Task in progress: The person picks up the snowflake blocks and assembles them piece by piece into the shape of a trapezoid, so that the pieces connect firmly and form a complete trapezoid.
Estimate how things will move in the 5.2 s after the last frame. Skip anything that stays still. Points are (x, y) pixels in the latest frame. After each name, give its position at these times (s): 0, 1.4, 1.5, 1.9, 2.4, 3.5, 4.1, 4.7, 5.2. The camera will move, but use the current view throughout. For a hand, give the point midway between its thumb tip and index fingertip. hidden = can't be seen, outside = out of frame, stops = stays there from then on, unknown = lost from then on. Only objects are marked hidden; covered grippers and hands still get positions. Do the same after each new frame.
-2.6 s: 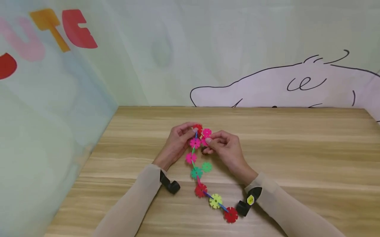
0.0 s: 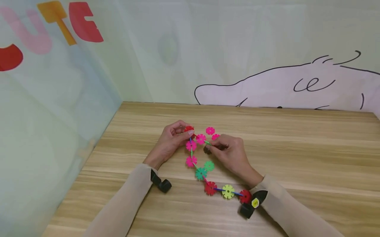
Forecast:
multicolored snowflake block chain: (201, 173) (198, 171) (198, 171) (198, 172) (198, 171) (199, 173) (196, 168) stops
light green snowflake block: (208, 143) (203, 144) (203, 145) (203, 144) (201, 141) (202, 140) (197, 135) stops
pink snowflake block: (215, 137) (216, 138) (215, 138) (218, 139) (213, 143) (209, 140) (204, 136) stops
brown snowflake block: (207, 149) (207, 149) (207, 149) (207, 149) (207, 149) (207, 149) (207, 149) (212, 146) (213, 140)
right hand: (200, 146) (211, 135) (210, 137) (211, 138) (205, 141) (203, 140) (202, 140) (204, 138) (207, 135)

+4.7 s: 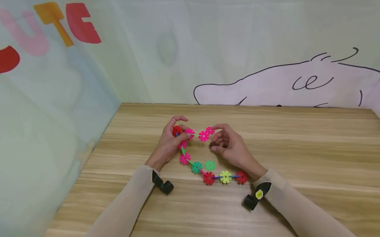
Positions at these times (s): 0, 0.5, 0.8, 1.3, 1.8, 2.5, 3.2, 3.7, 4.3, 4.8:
multicolored snowflake block chain: (197, 167) (197, 168) (198, 169) (200, 171) (199, 170) (198, 177) (192, 181) (193, 182) stops
light green snowflake block: (197, 135) (197, 136) (198, 138) (201, 140) (200, 138) (194, 142) (188, 150) stops
pink snowflake block: (204, 136) (204, 137) (206, 139) (207, 141) (206, 138) (202, 144) (196, 151) stops
brown snowflake block: (213, 145) (213, 139) (214, 141) (216, 142) (215, 140) (208, 143) (204, 151) stops
light green snowflake block: (210, 165) (210, 165) (210, 165) (210, 165) (210, 165) (210, 165) (209, 166) (215, 155) stops
left hand: (182, 126) (183, 127) (185, 129) (189, 132) (185, 128) (195, 143) (195, 152) (196, 154) stops
right hand: (204, 138) (207, 135) (207, 137) (208, 140) (208, 136) (203, 141) (201, 157) (208, 146) (207, 147) (205, 143)

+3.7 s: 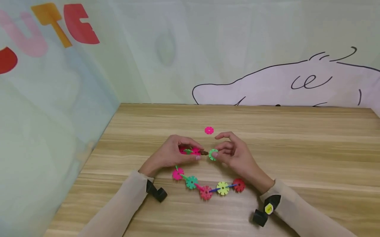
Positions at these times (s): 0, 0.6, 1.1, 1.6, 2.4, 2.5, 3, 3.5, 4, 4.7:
multicolored snowflake block chain: (191, 182) (195, 183) (193, 182) (187, 171) (188, 172) (188, 173) (191, 173) (193, 174) (193, 174) (197, 172)
light green snowflake block: (188, 151) (190, 152) (188, 150) (178, 140) (178, 140) (178, 140) (181, 142) (182, 143) (180, 142) (186, 145)
pink snowflake block: (196, 152) (196, 153) (195, 151) (185, 140) (185, 140) (185, 140) (187, 141) (189, 142) (188, 140) (194, 145)
brown snowflake block: (204, 153) (205, 155) (203, 153) (193, 141) (194, 141) (194, 141) (195, 142) (197, 143) (196, 140) (202, 146)
light green snowflake block: (213, 155) (212, 156) (211, 155) (201, 142) (201, 141) (202, 142) (203, 142) (205, 143) (203, 141) (210, 147)
pink snowflake block: (209, 130) (209, 130) (209, 130) (209, 130) (212, 138) (212, 139) (211, 141) (213, 141) (212, 141) (219, 147)
left hand: (195, 154) (198, 157) (196, 157) (187, 144) (187, 144) (187, 144) (190, 145) (192, 145) (191, 144) (196, 149)
right hand: (207, 146) (206, 147) (203, 143) (202, 124) (205, 133) (205, 134) (205, 137) (206, 138) (227, 160) (228, 148)

